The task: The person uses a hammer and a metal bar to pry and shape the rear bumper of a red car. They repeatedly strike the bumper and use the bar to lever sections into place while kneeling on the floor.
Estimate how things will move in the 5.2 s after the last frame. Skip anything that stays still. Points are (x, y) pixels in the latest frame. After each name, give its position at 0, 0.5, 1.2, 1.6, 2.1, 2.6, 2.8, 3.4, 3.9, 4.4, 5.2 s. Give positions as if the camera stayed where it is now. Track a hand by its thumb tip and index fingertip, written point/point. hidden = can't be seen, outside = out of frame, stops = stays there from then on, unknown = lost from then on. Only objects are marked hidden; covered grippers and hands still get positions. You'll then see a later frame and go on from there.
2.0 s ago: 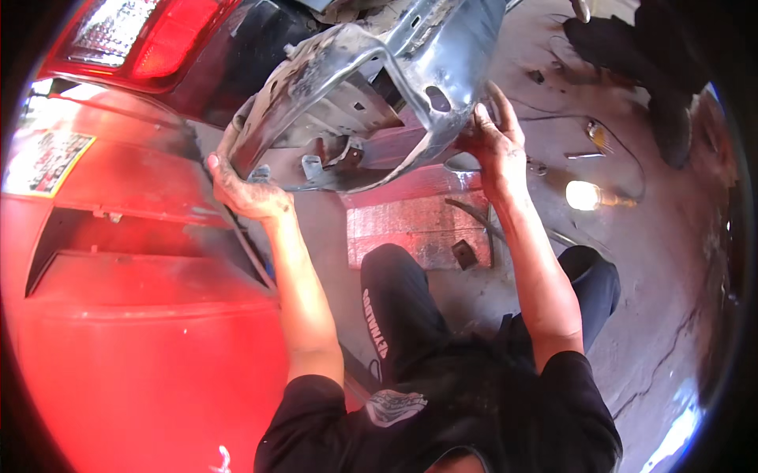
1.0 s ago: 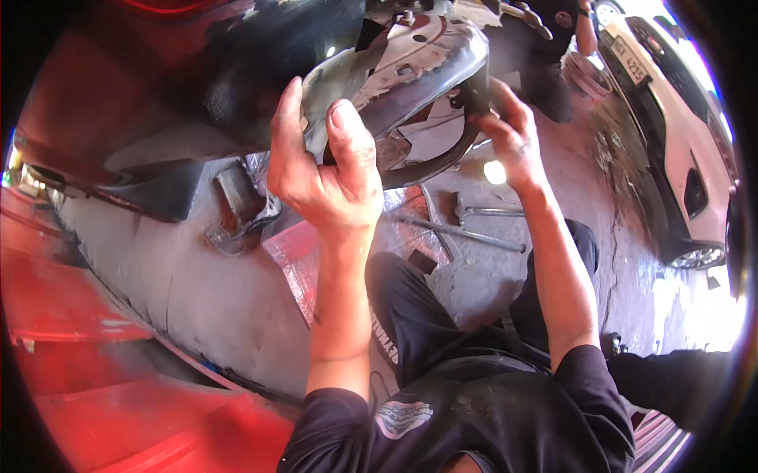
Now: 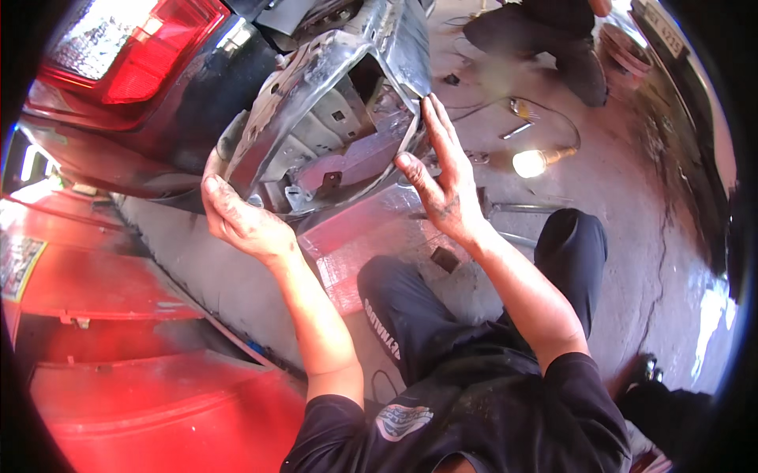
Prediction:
left hand: (205, 180)/(223, 141) (192, 195)/(208, 159) (182, 210)/(190, 180) (183, 206)/(196, 169) (183, 207)/(192, 176) (184, 205)/(198, 167) (188, 201)/(201, 164) (193, 193)/(211, 151) (195, 198)/(212, 155) (194, 203)/(201, 168) (185, 198)/(178, 174)
right hand: (402, 162)/(433, 103) (383, 174)/(411, 111) (415, 177)/(413, 119) (423, 167)/(424, 108) (422, 172)/(420, 112) (421, 173)/(419, 113) (422, 173)/(422, 112) (411, 184)/(428, 117) (414, 175)/(431, 118) (584, 397)/(578, 258) (671, 247)/(612, 287)

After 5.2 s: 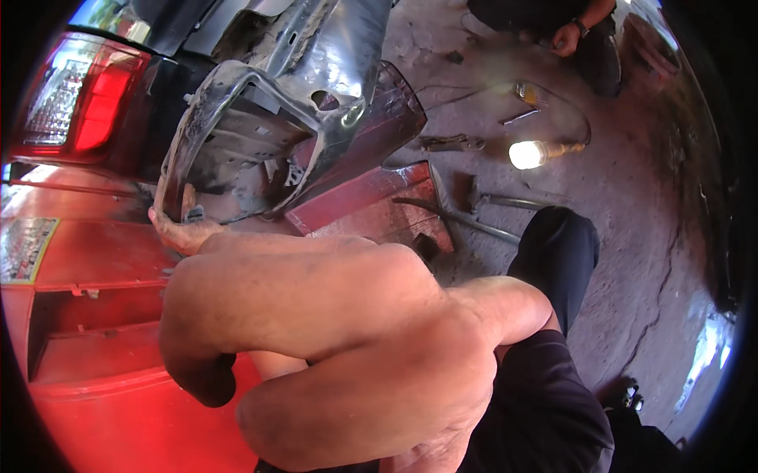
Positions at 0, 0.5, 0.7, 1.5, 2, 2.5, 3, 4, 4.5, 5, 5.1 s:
dark grey metal bumper section: (290, 95) (260, 103) (252, 106) (274, 90) (218, 100) (254, 61) (171, 78) (263, 71) (274, 71) (258, 54) (259, 49)
left hand: (148, 209)/(147, 183) (139, 230)/(133, 214) (139, 225)/(135, 206) (131, 241)/(127, 210) (128, 252)/(126, 208) (132, 256)/(106, 230) (133, 243)/(104, 222) (135, 257)/(108, 247) (148, 242)/(118, 222) (137, 230)/(117, 208) (138, 221)/(118, 199)
right hand: outside/(293, 440) (347, 178)/(343, 202) (379, 112)/(361, 114) (365, 56)/(339, 88) (375, 35)/(361, 35) (361, 27)/(354, 16) (364, 35)/(358, 20) (376, 5)/(365, 8) (371, 4)/(365, 9) (365, 37)/(353, 38) (363, 36)/(347, 40)

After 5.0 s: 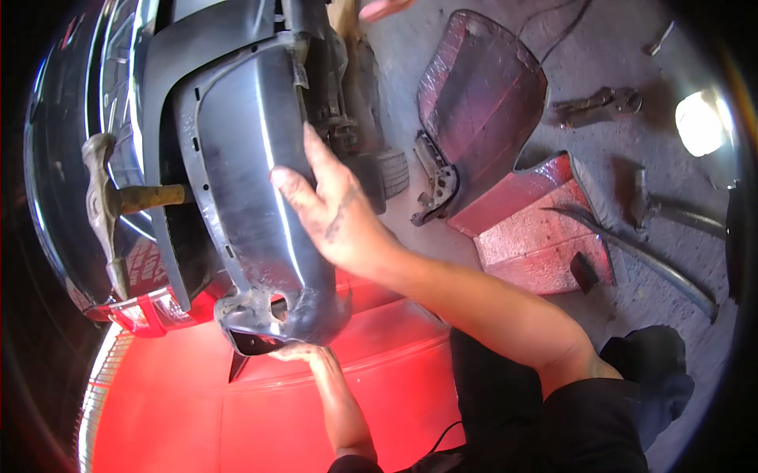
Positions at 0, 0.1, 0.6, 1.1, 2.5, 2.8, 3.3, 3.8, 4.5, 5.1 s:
dark grey metal bumper section: (255, 207) (252, 200) (260, 209) (278, 212) (311, 232) (307, 240) (306, 242) (323, 222) (352, 168) (363, 159)
left hand: (261, 343)/(255, 316) (259, 340)/(252, 313) (257, 342)/(257, 315) (264, 339)/(275, 313) (280, 324)/(281, 303) (281, 328)/(280, 306) (289, 329)/(274, 326) (295, 321)/(296, 303) (269, 392)/(254, 372) (251, 444)/(228, 433)
right hand: (278, 164)/(305, 121) (277, 165)/(304, 127) (286, 190)/(316, 131) (308, 181)/(312, 188) (333, 143)/(328, 141) (334, 140)/(327, 138) (351, 129)/(364, 114) (355, 140)/(351, 123) (376, 104)/(380, 94) (388, 103)/(388, 99)

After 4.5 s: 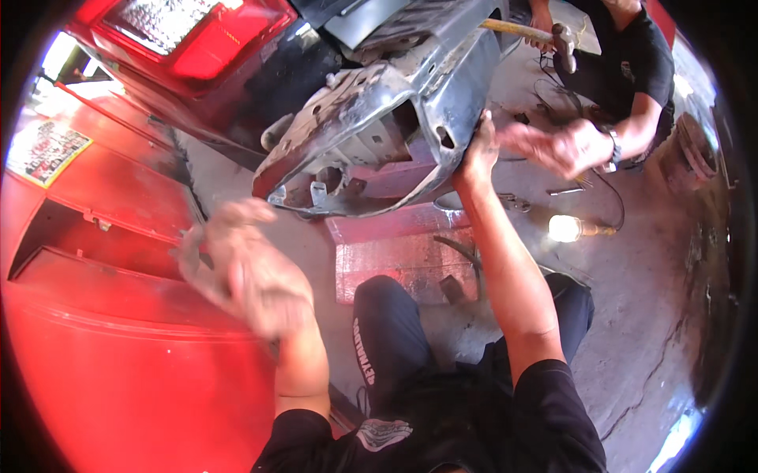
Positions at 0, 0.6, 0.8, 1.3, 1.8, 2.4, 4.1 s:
dark grey metal bumper section: (397, 118) (409, 121) (411, 125) (428, 124) (408, 122) stops
left hand: (240, 264)/(204, 215) (264, 399)/(238, 334) (232, 411)/(163, 309) (189, 298)/(166, 239) (263, 144)/(274, 123) (228, 177)/(224, 144) (235, 184)/(236, 157)
right hand: (487, 115)/(473, 110) (492, 121)/(477, 116) (496, 121)/(480, 117) (499, 126)/(492, 119) (491, 118)/(488, 108) (489, 88)/(491, 66) (493, 66)/(480, 65)

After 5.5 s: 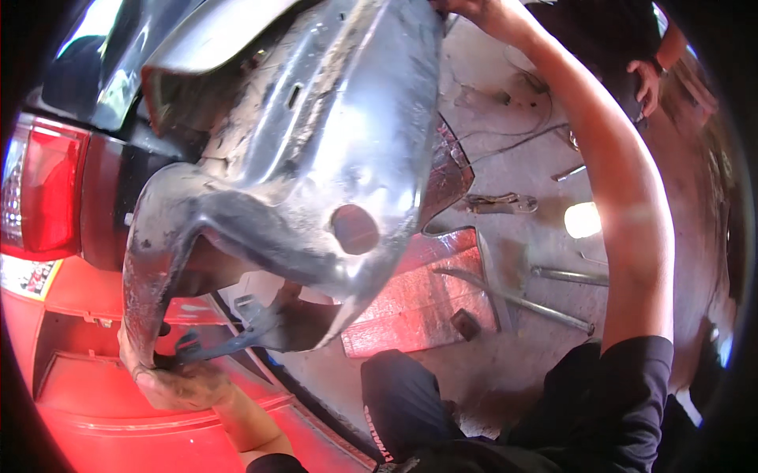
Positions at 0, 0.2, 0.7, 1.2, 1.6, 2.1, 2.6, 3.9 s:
dark grey metal bumper section: (308, 177) (296, 183) (287, 206) (272, 208) (270, 212) (270, 222) (284, 219) (321, 186)
left hand: (137, 379)/(131, 315) (135, 374)/(131, 316) (122, 355)/(126, 305) (142, 357)/(146, 278) (134, 364)/(155, 259) (146, 350)/(152, 286) (181, 355)/(190, 287) (288, 288)/(309, 289)
right hand: (446, 0)/outside (457, 34)/(455, 21) (415, 126)/(416, 110) (446, 136)/(403, 130) (452, 135)/(400, 133) (442, 144)/(400, 137) (445, 139)/(399, 128) (440, 102)/(404, 97)

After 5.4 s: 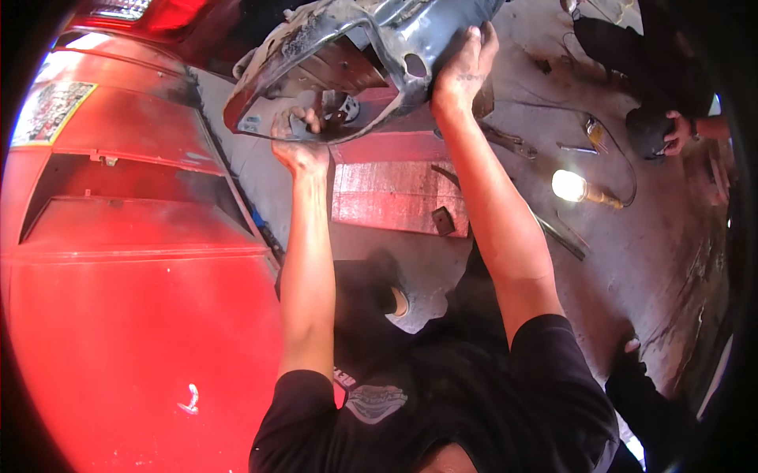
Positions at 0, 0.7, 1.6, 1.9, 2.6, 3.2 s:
dark grey metal bumper section: (373, 53) (365, 49) (340, 91) (363, 65) (377, 57) (396, 37)
hammer with steel pipe handle: (557, 233) (557, 233) (557, 233) (557, 233) (568, 229) (266, 236)
left hand: (278, 116)/(298, 118) (274, 118)/(302, 111) (264, 120)/(282, 119) (276, 111)/(295, 108) (303, 100)/(317, 109) (328, 96)/(341, 86)
right hand: (478, 32)/(488, 27) (418, 75)/(445, 44) (539, 233)/(538, 216) (545, 232)/(544, 222) (573, 258)/(583, 239) (348, 258)/(374, 198)

